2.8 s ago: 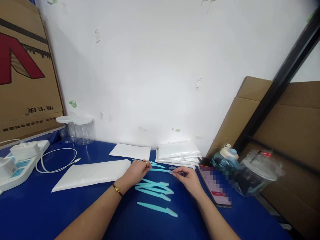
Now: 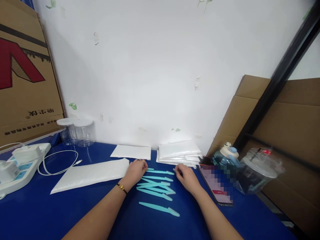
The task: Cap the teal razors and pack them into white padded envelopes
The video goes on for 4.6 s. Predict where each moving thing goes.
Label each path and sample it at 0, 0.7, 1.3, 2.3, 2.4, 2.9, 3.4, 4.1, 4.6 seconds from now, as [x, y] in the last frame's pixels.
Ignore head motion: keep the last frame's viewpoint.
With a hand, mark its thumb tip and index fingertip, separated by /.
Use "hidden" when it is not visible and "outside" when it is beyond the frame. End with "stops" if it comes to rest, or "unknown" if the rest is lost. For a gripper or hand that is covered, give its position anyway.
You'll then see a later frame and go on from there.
bunch of teal razors: [157, 188] [157, 188] [157, 188] [160, 188] [160, 188] [158, 194] [156, 190] [152, 185] [170, 178]
left hand: [147, 168]/[147, 170] [158, 172]/[156, 168] [158, 172]/[156, 167] [157, 206]/[160, 170] [158, 203]/[160, 176] [156, 198]/[160, 196] [162, 197]/[162, 165] [147, 169]/[150, 167] [125, 198]/[131, 157]
right hand: [177, 172]/[175, 173] [170, 173]/[168, 172] [171, 173]/[169, 172] [163, 210]/[162, 170] [162, 208]/[161, 175] [166, 195]/[162, 193] unknown

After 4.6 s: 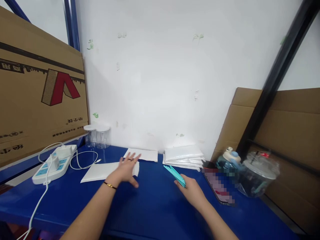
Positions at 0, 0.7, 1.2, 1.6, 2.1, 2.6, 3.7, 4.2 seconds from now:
white padded envelope: [107, 171] [150, 157] [162, 169] [161, 175] [162, 178] [163, 152] [181, 151] [181, 151]
white padded envelope: [142, 155] [142, 155] [142, 155] [142, 155] [142, 155] [142, 155] [148, 168] [156, 171]
bunch of teal razors: [175, 175] [182, 142] [172, 147] hidden hidden hidden hidden hidden
left hand: [139, 188]/[142, 156] [152, 152]/[156, 144] [167, 166]/[168, 152] [168, 174]/[170, 159] [161, 159]/[164, 159] [159, 158]/[165, 162] [136, 167]/[144, 167] [142, 180]/[150, 172]
right hand: [176, 181]/[179, 186] [195, 144]/[196, 143] [180, 142]/[180, 146] [171, 146]/[171, 151] [172, 156]/[165, 145] [182, 137]/[181, 140] [169, 168]/[168, 169] [170, 168]/[167, 166]

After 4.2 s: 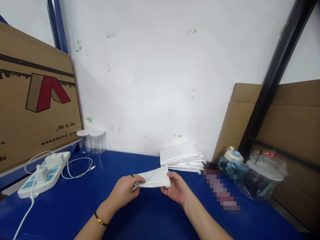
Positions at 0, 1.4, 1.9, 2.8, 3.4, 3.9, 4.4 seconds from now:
white padded envelope: [153, 178] [143, 170] [121, 158] [129, 163] stops
teal razor: hidden hidden [147, 182] [150, 180] [155, 172] [158, 170] [158, 170]
teal razor: hidden hidden hidden hidden [161, 187] [162, 185] [156, 174]
left hand: [138, 189]/[146, 179] [125, 166]/[141, 156] [100, 156]/[120, 144] [139, 183]/[141, 183] [147, 174]/[148, 173] [157, 185]/[156, 187] [151, 175]/[151, 175]
right hand: [167, 174]/[164, 172] [165, 190]/[162, 178] [165, 191]/[163, 176] [168, 197]/[163, 181] [175, 173]/[174, 176] [172, 186]/[173, 185] [176, 178]/[177, 177]

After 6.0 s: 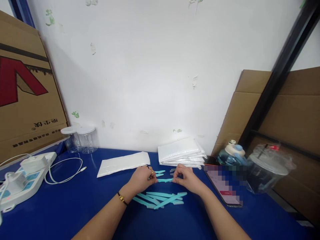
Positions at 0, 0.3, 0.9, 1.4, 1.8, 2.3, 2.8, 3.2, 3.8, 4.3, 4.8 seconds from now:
teal razor: [163, 180] [156, 180] hidden hidden hidden hidden hidden hidden hidden hidden hidden
teal razor: [170, 199] [170, 199] [166, 182] [158, 180] [161, 181] hidden hidden hidden hidden hidden hidden
teal razor: hidden [163, 195] [163, 195] [163, 195] [164, 192] [156, 177] hidden hidden hidden hidden hidden
teal razor: hidden hidden [166, 200] [166, 200] [166, 200] [166, 200] [166, 192] [155, 176] hidden hidden hidden
teal razor: [149, 199] [149, 199] [149, 199] [149, 199] [149, 199] [149, 199] [149, 199] [149, 199] [154, 193] [153, 184] [153, 184]
teal razor: [143, 203] [143, 203] [143, 203] [143, 203] [143, 203] [143, 203] [143, 203] [143, 203] [143, 203] [146, 203] [151, 193]
left hand: [157, 180]/[154, 182] [151, 175]/[150, 173] [161, 185]/[158, 186] [153, 180]/[150, 175] [159, 194]/[156, 192] [150, 179]/[148, 175] [159, 194]/[158, 192] [148, 177]/[148, 177] [150, 193]/[149, 192] [141, 209]/[144, 194] [145, 191]/[145, 193]
right hand: [173, 180]/[176, 180] [177, 179]/[178, 177] [174, 185]/[178, 184] [175, 185]/[177, 184] [174, 195]/[175, 192] [176, 183]/[179, 180] [178, 195]/[178, 195] [178, 179]/[178, 181] [163, 198]/[165, 198] [166, 190]/[168, 191] [161, 194]/[162, 196]

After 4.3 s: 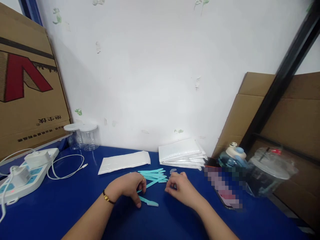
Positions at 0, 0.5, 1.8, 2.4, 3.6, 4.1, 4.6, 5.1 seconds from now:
teal razor: [146, 201] [151, 191] [159, 182] [154, 206] stops
teal razor: hidden hidden hidden [158, 184] [158, 181] [160, 186] [155, 194] [155, 194]
left hand: [141, 207]/[144, 193] [146, 190]/[145, 191] [158, 182]/[155, 186] [149, 186]/[148, 188] [149, 181]/[149, 183] [152, 183]/[152, 187] [149, 182]/[151, 179] [149, 180]/[148, 182]
right hand: [166, 189]/[168, 191] [161, 193]/[162, 195] [168, 182]/[167, 183] [182, 188]/[179, 187] [176, 183]/[176, 185] [173, 186]/[172, 189] [180, 184]/[178, 184] [175, 181]/[174, 184]

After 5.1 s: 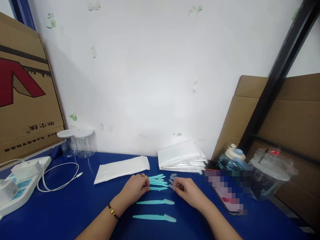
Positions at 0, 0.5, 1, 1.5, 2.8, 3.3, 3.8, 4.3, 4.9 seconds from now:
teal razor: [157, 189] [158, 187] [160, 193] [157, 201] stops
teal razor: hidden hidden hidden [158, 184] [158, 182] [161, 195] [157, 195] stops
clear razor cap: hidden hidden hidden hidden hidden hidden [177, 183] [171, 179] [167, 181]
left hand: [148, 188]/[147, 189] [149, 187]/[148, 187] [154, 193]/[152, 194] [150, 186]/[154, 182] [151, 179]/[150, 184] [153, 192]/[153, 197] [148, 181]/[149, 180] [152, 182]/[152, 182] [155, 184]/[155, 184]
right hand: [176, 188]/[175, 191] [175, 186]/[174, 190] [169, 193]/[169, 196] [179, 185]/[177, 184] [176, 177]/[173, 179] [181, 179]/[180, 182] [181, 185]/[180, 187] [174, 182]/[173, 179] [171, 184]/[170, 182]

